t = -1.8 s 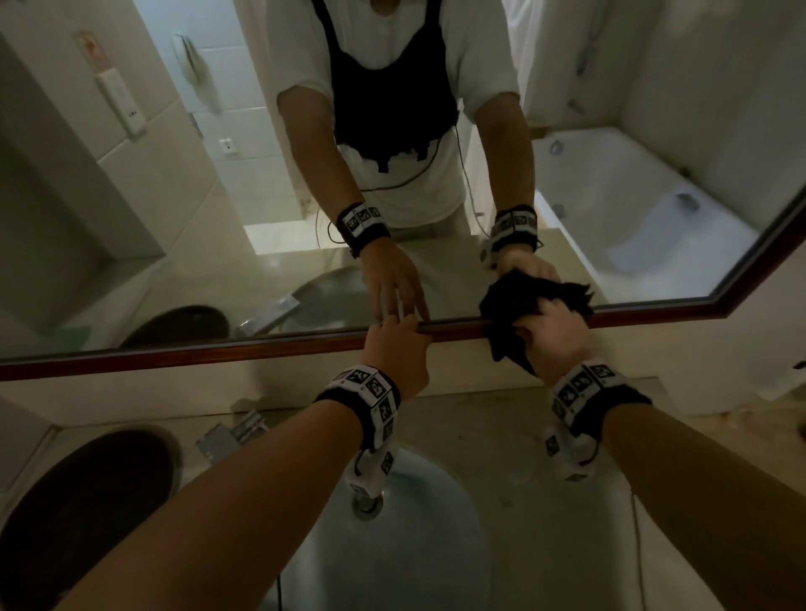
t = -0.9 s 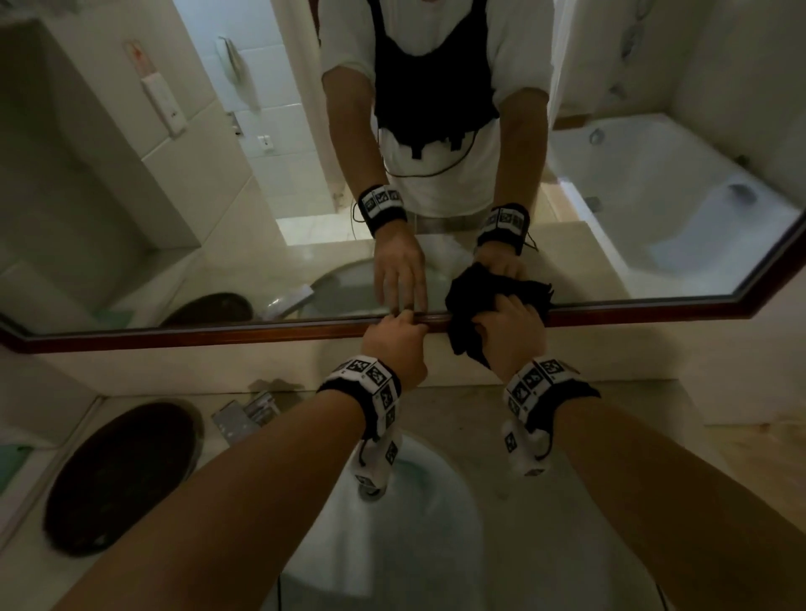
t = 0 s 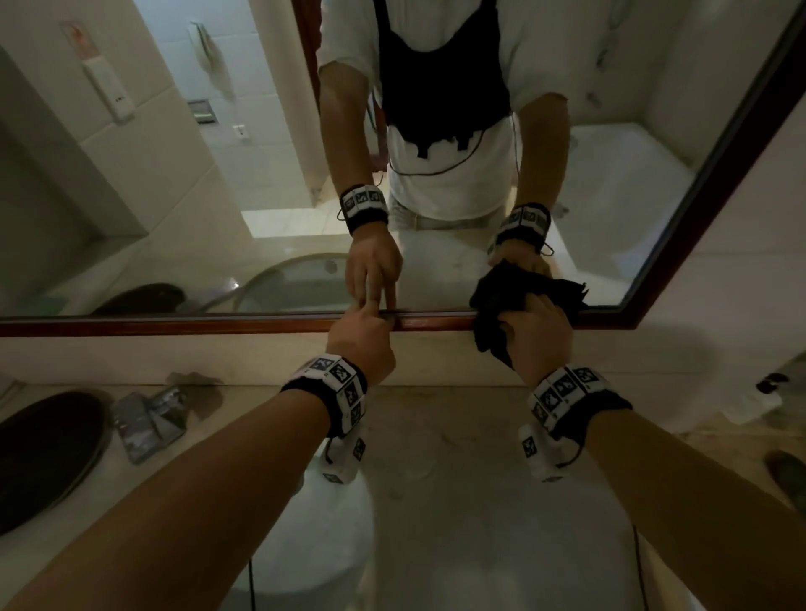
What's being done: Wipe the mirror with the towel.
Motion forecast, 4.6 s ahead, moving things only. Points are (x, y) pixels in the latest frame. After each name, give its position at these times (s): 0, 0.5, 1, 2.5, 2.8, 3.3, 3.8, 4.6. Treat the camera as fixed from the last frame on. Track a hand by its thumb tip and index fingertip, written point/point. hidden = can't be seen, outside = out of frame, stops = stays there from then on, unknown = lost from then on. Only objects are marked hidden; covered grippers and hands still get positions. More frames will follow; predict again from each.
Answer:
black towel: (520, 305) (538, 306) (484, 307) (582, 305) (613, 308) (617, 339) (651, 293) (629, 301)
left hand: (383, 343)/(393, 319) (385, 345)/(389, 331) (387, 351)/(386, 333) (465, 351)/(464, 330) (463, 352)/(464, 322) (462, 349)/(468, 322) (466, 349)/(468, 319) (509, 335)/(518, 322)
right hand: (510, 330)/(503, 328) (525, 331)/(520, 326) (475, 332)/(470, 330) (567, 326)/(561, 319) (595, 336)/(594, 328) (637, 337)/(640, 328) (640, 299)/(655, 285) (627, 319)/(629, 297)

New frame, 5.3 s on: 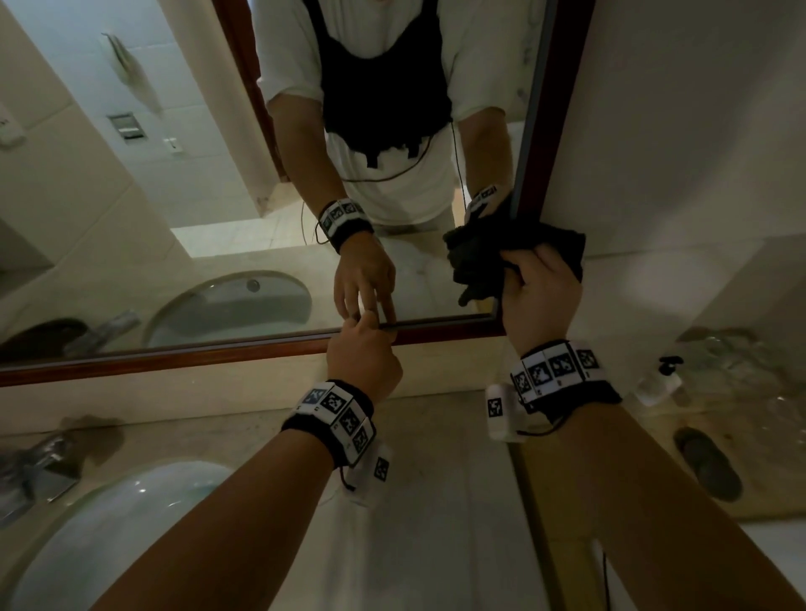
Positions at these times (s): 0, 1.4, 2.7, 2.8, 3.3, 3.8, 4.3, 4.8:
black towel: (519, 252) (571, 77) outside outside outside outside outside hidden
left hand: (384, 352)/(395, 331) (294, 112)/outside outside outside outside outside outside unknown
right hand: (515, 267)/(501, 257) (544, 108)/(531, 102) outside outside outside outside outside unknown

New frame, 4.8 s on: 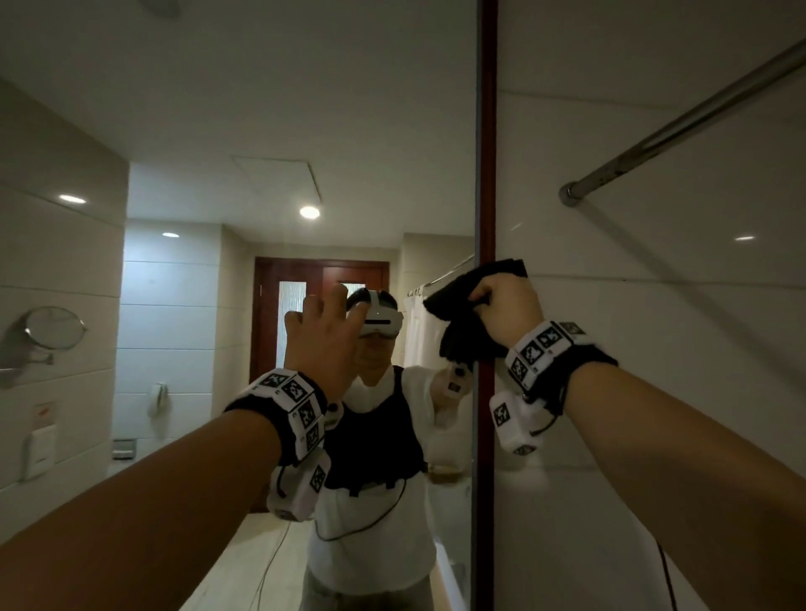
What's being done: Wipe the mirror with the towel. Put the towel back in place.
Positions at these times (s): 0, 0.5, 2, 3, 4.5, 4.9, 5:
black towel: (476, 302) (476, 255) (476, 299) (332, 545) hidden outside outside
left hand: (348, 363)/(358, 313) (343, 340)/(356, 310) (353, 365)/(375, 322) outside/(237, 590) unknown
right hand: (483, 299)/(471, 296) (485, 255)/(473, 251) (483, 298)/(473, 293) (328, 545)/(324, 526) unknown

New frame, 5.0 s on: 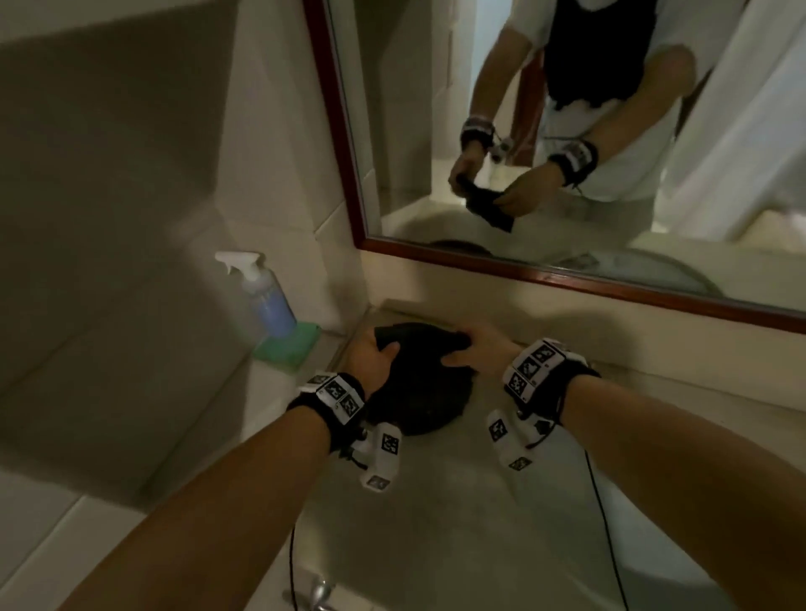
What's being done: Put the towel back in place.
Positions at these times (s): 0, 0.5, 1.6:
left hand: (401, 342)/(397, 347) (391, 352)/(391, 351) (404, 365)/(408, 356)
right hand: (441, 362)/(445, 347) (431, 367)/(430, 359) (424, 373)/(419, 360)

